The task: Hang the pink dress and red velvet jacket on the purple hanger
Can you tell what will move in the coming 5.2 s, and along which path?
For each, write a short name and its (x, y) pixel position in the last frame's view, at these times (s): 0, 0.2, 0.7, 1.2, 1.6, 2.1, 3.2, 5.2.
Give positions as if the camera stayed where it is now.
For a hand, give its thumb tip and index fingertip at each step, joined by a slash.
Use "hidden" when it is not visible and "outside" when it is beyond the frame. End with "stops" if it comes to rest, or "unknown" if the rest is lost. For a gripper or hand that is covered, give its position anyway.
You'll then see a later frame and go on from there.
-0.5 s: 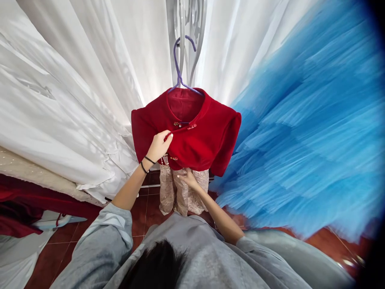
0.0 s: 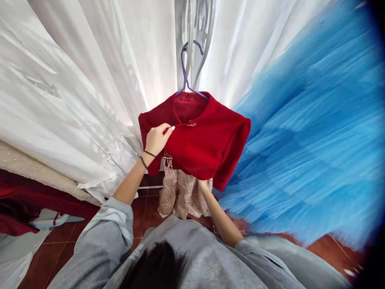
red velvet jacket: (194, 142) (192, 143) (191, 143) (190, 142) (191, 142) (189, 136) (185, 137) hidden
pink brocade dress: (185, 193) (185, 193) (185, 193) (185, 193) (185, 193) (185, 193) (185, 193) (181, 165)
left hand: (173, 129)/(172, 134) (176, 133)/(174, 135) (186, 127)/(184, 127) (190, 127)/(191, 126) (187, 123)/(190, 121) (163, 107)/(168, 102) (159, 138)/(161, 136) (153, 166)/(160, 166)

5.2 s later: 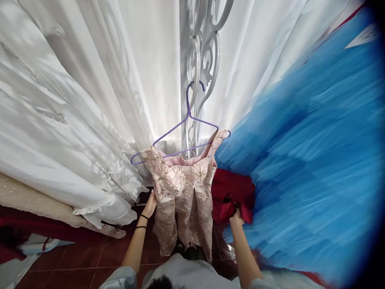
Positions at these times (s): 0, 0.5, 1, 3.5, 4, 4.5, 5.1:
pink brocade dress: (183, 189) (183, 185) (186, 186) hidden hidden (183, 228) (165, 208)
left hand: (154, 187)/(161, 186) (156, 188)/(161, 186) (123, 146)/(137, 140) unknown

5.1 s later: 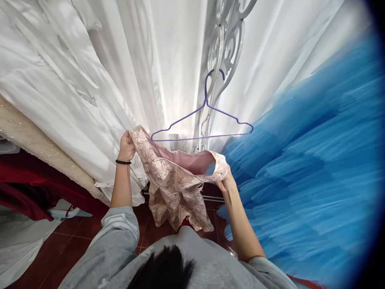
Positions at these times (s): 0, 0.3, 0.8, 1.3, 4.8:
red velvet jacket: (185, 223) (185, 223) (185, 223) hidden (189, 207)
pink brocade dress: (176, 183) (185, 177) (205, 173) (218, 171) (197, 168)
left hand: (142, 140)/(134, 134) (162, 137)/(155, 126) (168, 133)/(164, 132) (170, 134)/(166, 132) (181, 205)/(185, 198)
right hand: (213, 162)/(213, 155) (228, 159)/(227, 154) (255, 157)/(258, 152) (262, 128)/(263, 127) (188, 197)/(192, 196)

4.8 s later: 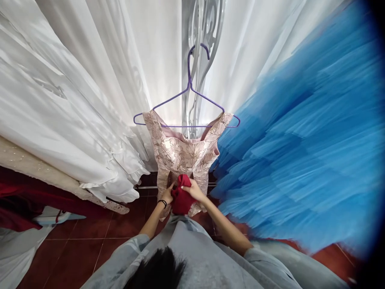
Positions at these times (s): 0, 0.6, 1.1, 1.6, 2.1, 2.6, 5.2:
red velvet jacket: (182, 195) (206, 192) (189, 189) (183, 185) (200, 176) (188, 185) (141, 141)
left hand: (176, 195)/(179, 187) (177, 193)/(172, 194) (167, 176)/(169, 177) (170, 180)/(166, 185) (170, 182)/(165, 187) (152, 160)/(153, 161) (151, 140)/(133, 133)
right hand: (182, 186)/(185, 184) (230, 167)/(231, 168) (210, 173)/(213, 178) (203, 172)/(195, 165) (235, 162)/(229, 148) (228, 160)/(222, 154) unknown

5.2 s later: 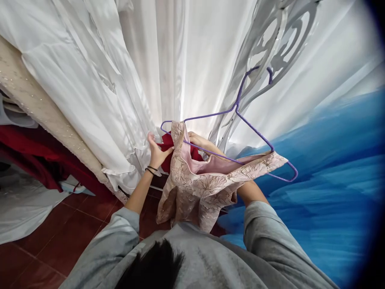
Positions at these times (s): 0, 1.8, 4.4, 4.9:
red velvet jacket: (171, 151) (203, 149) (196, 148) (215, 151)
left hand: (175, 147)/(159, 135) (215, 167)/(202, 172) unknown

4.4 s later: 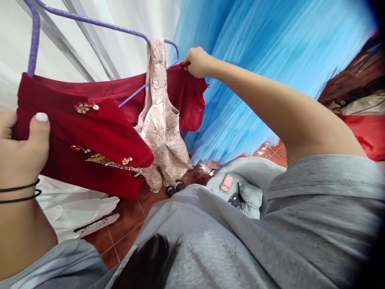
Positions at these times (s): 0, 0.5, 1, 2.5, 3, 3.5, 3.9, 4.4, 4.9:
red velvet jacket: (102, 124) (109, 113) (109, 124) (125, 111) (127, 114) (126, 120) (121, 120) (118, 124) (129, 120)
right hand: (191, 62)/(189, 65) (177, 5)/(179, 9) (115, 56)/(118, 59) (216, 186)/(184, 187) unknown

